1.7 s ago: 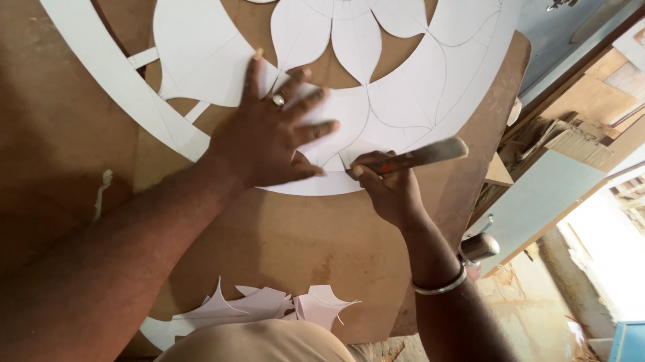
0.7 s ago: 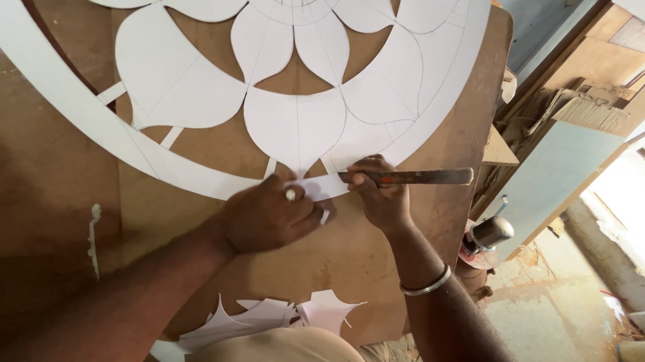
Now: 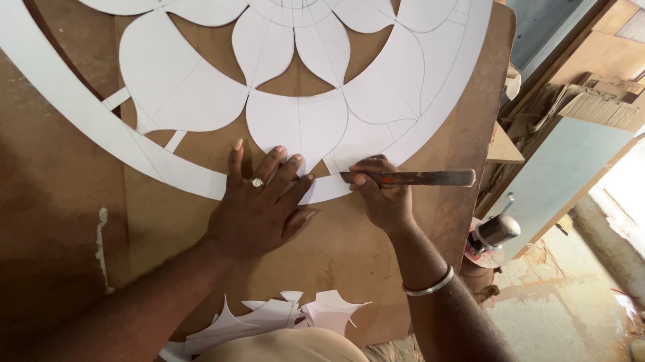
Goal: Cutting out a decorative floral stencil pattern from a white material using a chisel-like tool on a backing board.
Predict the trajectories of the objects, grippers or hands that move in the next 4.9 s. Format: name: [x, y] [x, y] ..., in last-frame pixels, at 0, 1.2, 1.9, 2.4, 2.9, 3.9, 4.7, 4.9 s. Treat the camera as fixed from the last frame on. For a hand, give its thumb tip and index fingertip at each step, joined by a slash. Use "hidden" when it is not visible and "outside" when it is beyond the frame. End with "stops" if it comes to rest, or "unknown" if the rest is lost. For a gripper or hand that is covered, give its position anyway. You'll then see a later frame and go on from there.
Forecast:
flat metal chisel knife: [408, 178] [387, 134] [371, 108] [369, 118] [372, 124] [430, 121] [431, 129] [432, 132]
left hand: [313, 211]/[303, 179] [301, 171]/[297, 125] [294, 167]/[294, 124] [296, 167]/[294, 122] [295, 164]/[297, 118] [331, 188]/[323, 136] [351, 193]/[363, 155] [346, 199]/[360, 159]
right hand: [357, 177]/[353, 169] [333, 139]/[334, 144] [326, 135]/[330, 139] [327, 145]/[331, 151] [333, 152]/[337, 159] [401, 112]/[397, 111] [394, 117]/[391, 114] [394, 118]/[391, 119]

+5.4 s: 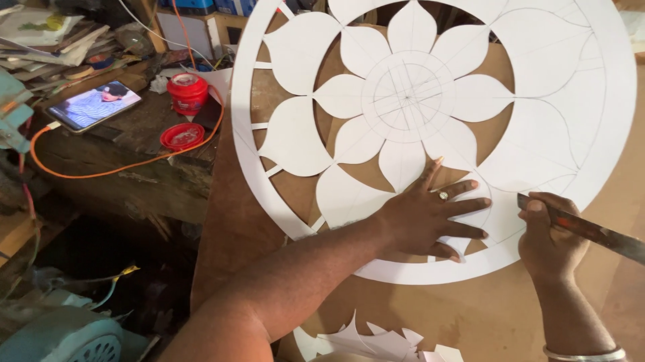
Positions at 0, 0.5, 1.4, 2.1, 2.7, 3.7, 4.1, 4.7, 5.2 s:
flat metal chisel knife: [584, 228] [604, 251] [555, 177] [552, 174] [550, 172] [537, 154] [538, 154] [543, 160] [547, 165]
left hand: [456, 265]/[482, 236] [457, 235]/[478, 198] [455, 224]/[466, 187] [453, 224]/[466, 185] stops
right hand: [535, 204]/[531, 202] [538, 215]/[537, 211] [491, 177]/[493, 185] [487, 175]/[490, 180] [489, 173]/[489, 179] [482, 174]/[488, 182] [484, 176]/[489, 183] [487, 179]/[491, 187] [490, 183]/[495, 196]

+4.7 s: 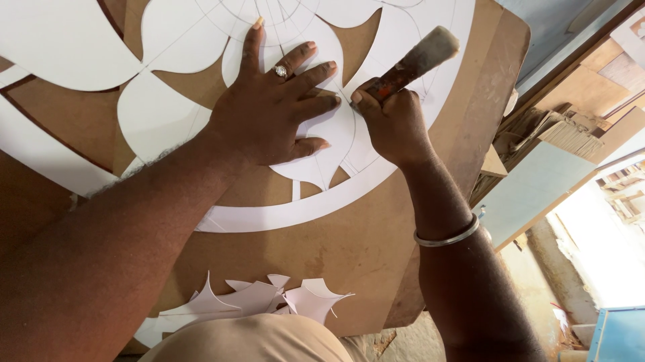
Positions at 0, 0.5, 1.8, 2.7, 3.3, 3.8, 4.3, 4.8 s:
flat metal chisel knife: [405, 70] [406, 77] [409, 97] [409, 115] [408, 127] [405, 138] [400, 148] [398, 150]
right hand: [355, 94]/[357, 104] [356, 100]/[360, 115] [360, 112]/[363, 136] [361, 123]/[357, 148] [360, 132]/[354, 154] [359, 141]/[350, 162] [357, 146]/[346, 171] [354, 151]/[343, 173]

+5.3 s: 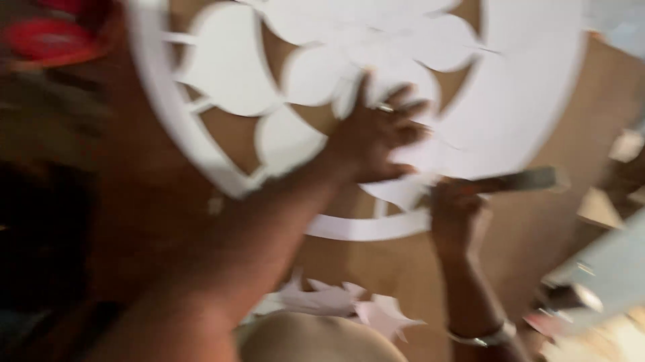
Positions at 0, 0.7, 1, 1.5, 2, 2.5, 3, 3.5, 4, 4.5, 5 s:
flat metal chisel knife: [499, 183] [463, 219] [447, 235] [395, 268] [364, 268] [361, 268] [358, 268] stops
round white floral stencil: [378, 35] [357, 45] [363, 43] [399, 37] [418, 28] [414, 32] stops
left hand: [410, 174]/[423, 134] [397, 182]/[410, 138] [385, 185]/[403, 141] [341, 170]/[388, 119] [347, 163]/[363, 105] [352, 166]/[361, 106] [350, 166]/[363, 108] [349, 175]/[360, 108] [351, 169]/[361, 108] stops
right hand: [458, 191]/[451, 197] [468, 175]/[473, 159] [456, 189]/[458, 174] [396, 229]/[399, 219] [362, 233]/[365, 213] [360, 237]/[364, 215] [358, 238]/[363, 217] [356, 241]/[361, 218] stops

